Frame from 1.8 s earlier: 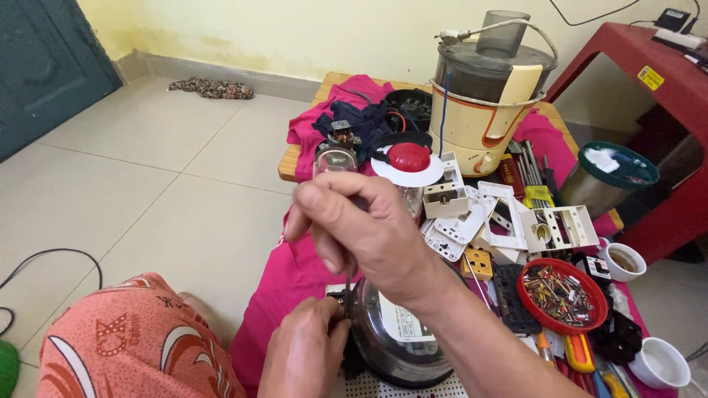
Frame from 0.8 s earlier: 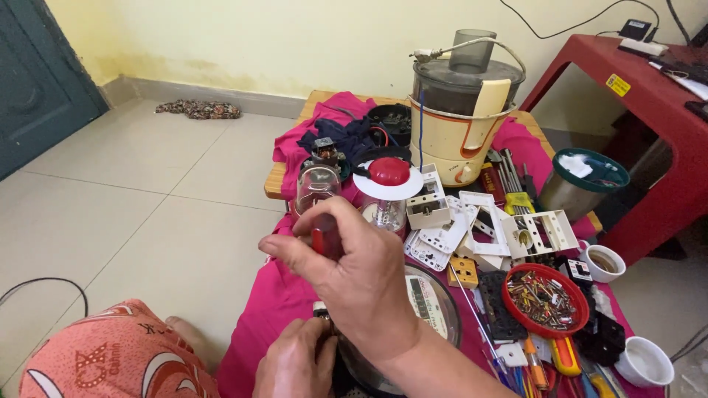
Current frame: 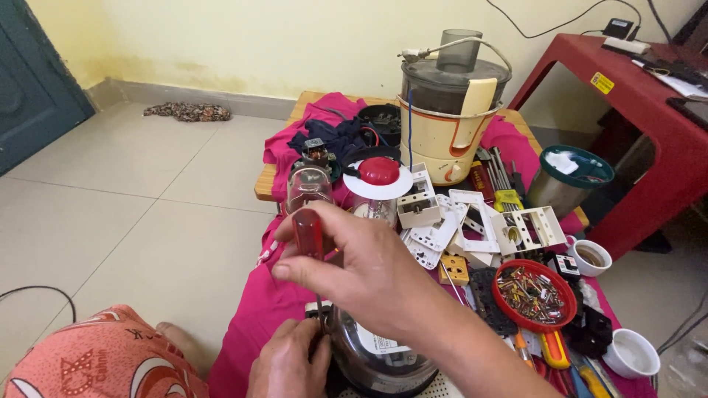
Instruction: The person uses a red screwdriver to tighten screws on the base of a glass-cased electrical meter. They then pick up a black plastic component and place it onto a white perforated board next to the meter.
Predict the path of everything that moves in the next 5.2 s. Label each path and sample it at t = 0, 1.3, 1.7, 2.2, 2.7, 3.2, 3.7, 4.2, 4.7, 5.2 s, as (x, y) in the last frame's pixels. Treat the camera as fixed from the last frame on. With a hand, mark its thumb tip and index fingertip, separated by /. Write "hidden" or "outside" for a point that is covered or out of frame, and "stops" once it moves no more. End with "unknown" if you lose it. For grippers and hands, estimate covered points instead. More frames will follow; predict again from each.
red-handled screwdriver: (312, 252) (314, 246) (306, 269) (303, 268) (290, 256) (291, 251) (309, 223) (310, 240) (319, 240) (287, 249)
glass-cased electrical meter: (382, 345) (381, 341) (383, 347) (386, 348) (391, 330) (391, 323) (393, 318) (384, 328) stops
left hand: (322, 347)/(323, 335) (325, 348)/(320, 327) (323, 350)/(319, 330) (322, 351)/(321, 332) (325, 347)/(325, 330) (323, 342)/(325, 323) (324, 342)/(324, 317) (323, 345)/(322, 328) (322, 343)/(324, 326) (323, 344)/(325, 334)
right hand: (283, 272)/(281, 249) (297, 270)/(300, 249) (312, 305)/(301, 290) (298, 310)/(282, 269) (230, 274)/(254, 300) (243, 264)/(230, 247) (258, 187)/(257, 230) (253, 206)/(239, 222) (267, 199)/(239, 211) (234, 263)/(217, 210)

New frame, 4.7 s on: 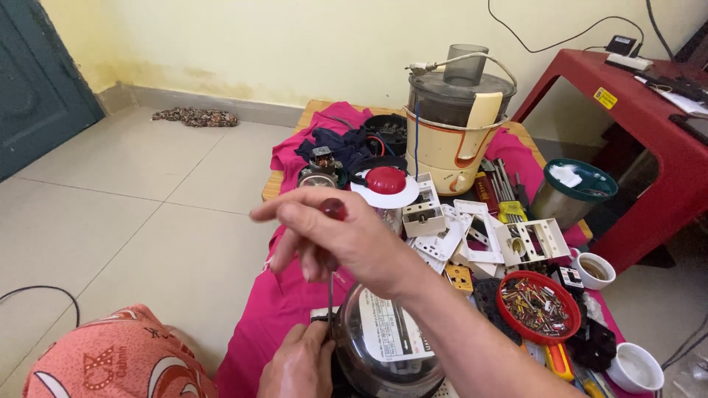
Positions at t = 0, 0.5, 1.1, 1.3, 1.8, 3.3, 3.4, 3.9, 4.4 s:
red-handled screwdriver: (332, 249) (301, 257) (316, 255) (292, 267) (317, 237) (335, 233) (337, 236) (345, 274) (369, 263)
glass-cased electrical meter: (389, 341) (390, 337) (402, 328) (397, 330) (400, 332) (397, 349) stops
left hand: (326, 350)/(328, 333) (328, 352)/(330, 341) (330, 354)/(328, 341) (332, 348)/(331, 336) (329, 346)/(330, 336) (362, 277)/(359, 238) (360, 279)/(356, 239) (367, 279)/(369, 293) (362, 271)/(361, 268)
right hand: (284, 208)/(255, 218) (251, 270)/(233, 217) (265, 228)/(264, 255) (252, 276)/(242, 249) (289, 224)/(295, 233) (295, 206)/(290, 207) (293, 217)/(288, 215) (327, 158)/(293, 250) (315, 160)/(286, 230)

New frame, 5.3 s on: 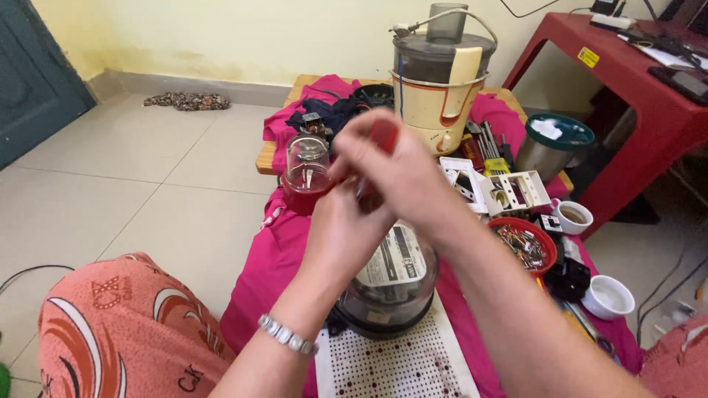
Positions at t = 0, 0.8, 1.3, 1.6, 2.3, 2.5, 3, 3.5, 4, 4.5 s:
red-handled screwdriver: (374, 171) (477, 179) (471, 178) (467, 179) (473, 172) (465, 188) (460, 187) (485, 175) (480, 179) (542, 146)
left hand: (392, 204)/(381, 201) (476, 207)/(473, 208) (469, 207)/(467, 201) (463, 211)/(462, 210) (464, 215)/(465, 218) (461, 217)/(455, 222) (461, 219)/(455, 225) (463, 230)/(467, 225) (457, 233)/(465, 227) (339, 238)/(342, 222)
right hand: (340, 143)/(339, 142) (474, 163)/(462, 150) (464, 165)/(452, 150) (456, 170)/(451, 145) (456, 108)/(445, 140) (446, 131)/(443, 150) (441, 116)/(437, 148) (483, 110)/(465, 155) (473, 112)/(460, 161) (507, 106)/(502, 141)

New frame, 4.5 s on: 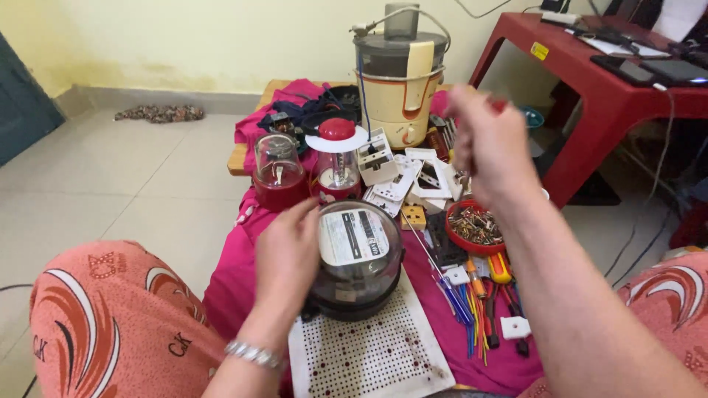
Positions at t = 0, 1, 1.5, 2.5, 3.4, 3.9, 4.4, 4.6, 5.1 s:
red-handled screwdriver: (487, 122) (437, 254) (434, 248) (463, 274) (442, 283) stops
left hand: (317, 218)/(320, 206) (295, 263)/(293, 259) (290, 240)/(291, 239) (289, 246)/(290, 243) (288, 256)/(278, 254) (281, 279)/(282, 270) (295, 267)/(296, 257) stops
right hand: (455, 88)/(453, 120) (405, 247)/(410, 248) (404, 240)/(404, 234) (421, 254)/(413, 249) (419, 262)/(402, 247) (407, 244)/(401, 247) (410, 242)/(405, 242) (410, 243)/(406, 243) (403, 235)/(402, 243)

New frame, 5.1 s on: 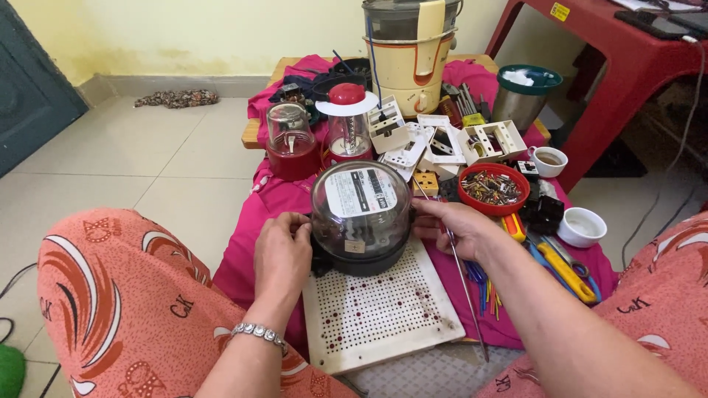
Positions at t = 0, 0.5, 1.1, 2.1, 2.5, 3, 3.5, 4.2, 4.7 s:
red-handled screwdriver: (454, 245) (450, 252) (453, 247) (504, 165) (492, 190) (445, 240) (430, 251) stops
left hand: (306, 229)/(306, 225) (300, 230)/(299, 222) (305, 224)/(299, 224) (299, 220)/(301, 224) (271, 219)/(275, 224) (307, 226)/(288, 224) (306, 222)/(291, 231) (301, 213)/(299, 223) (300, 186)/(298, 223)
right hand: (415, 200)/(414, 210) (418, 206)/(420, 215) (419, 204)/(418, 213) (526, 115)/(514, 132) (508, 202)/(498, 187) (460, 281)/(469, 261) (442, 248)/(452, 247) (422, 274)/(433, 260) (446, 326)/(466, 333)

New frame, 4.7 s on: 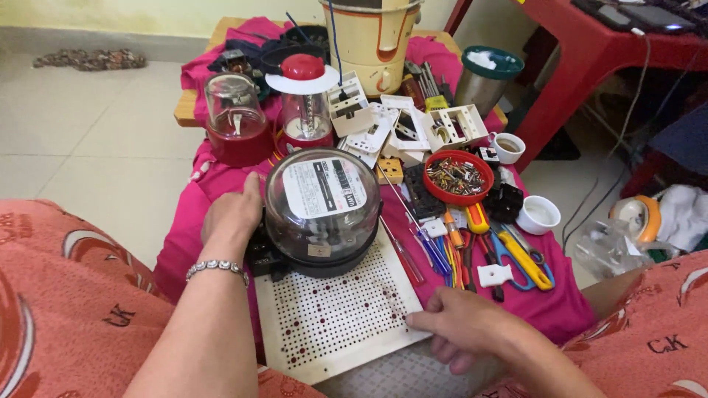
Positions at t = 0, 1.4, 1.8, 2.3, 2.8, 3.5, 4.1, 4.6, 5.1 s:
glass-cased electrical meter: (320, 212) (317, 213) (307, 209) (258, 181) (240, 208) (258, 187) (250, 191) (253, 191) (255, 194)
white perforated board: (335, 294) (326, 297) (331, 291) (320, 241) (302, 243) (314, 222) stops
pink cloth: (205, 199) (205, 199) (205, 199) (205, 199) (205, 199) (205, 199) (205, 199) (205, 199) (317, 306)
left hand: (249, 171)/(248, 212) (255, 186)/(246, 208) (247, 188)/(243, 213) (197, 201)/(195, 224) (180, 246)/(180, 270) (204, 224)/(202, 247) (195, 235)/(193, 254) (200, 236)/(210, 252) (201, 232)/(207, 240)
right hand: (410, 321)/(430, 325) (416, 310)/(410, 333) (427, 294)/(417, 298) (386, 196)/(404, 180) (358, 201)/(370, 183) (364, 185)/(377, 170) (361, 183)/(372, 166) (373, 194)/(379, 184) (381, 361)/(371, 359)

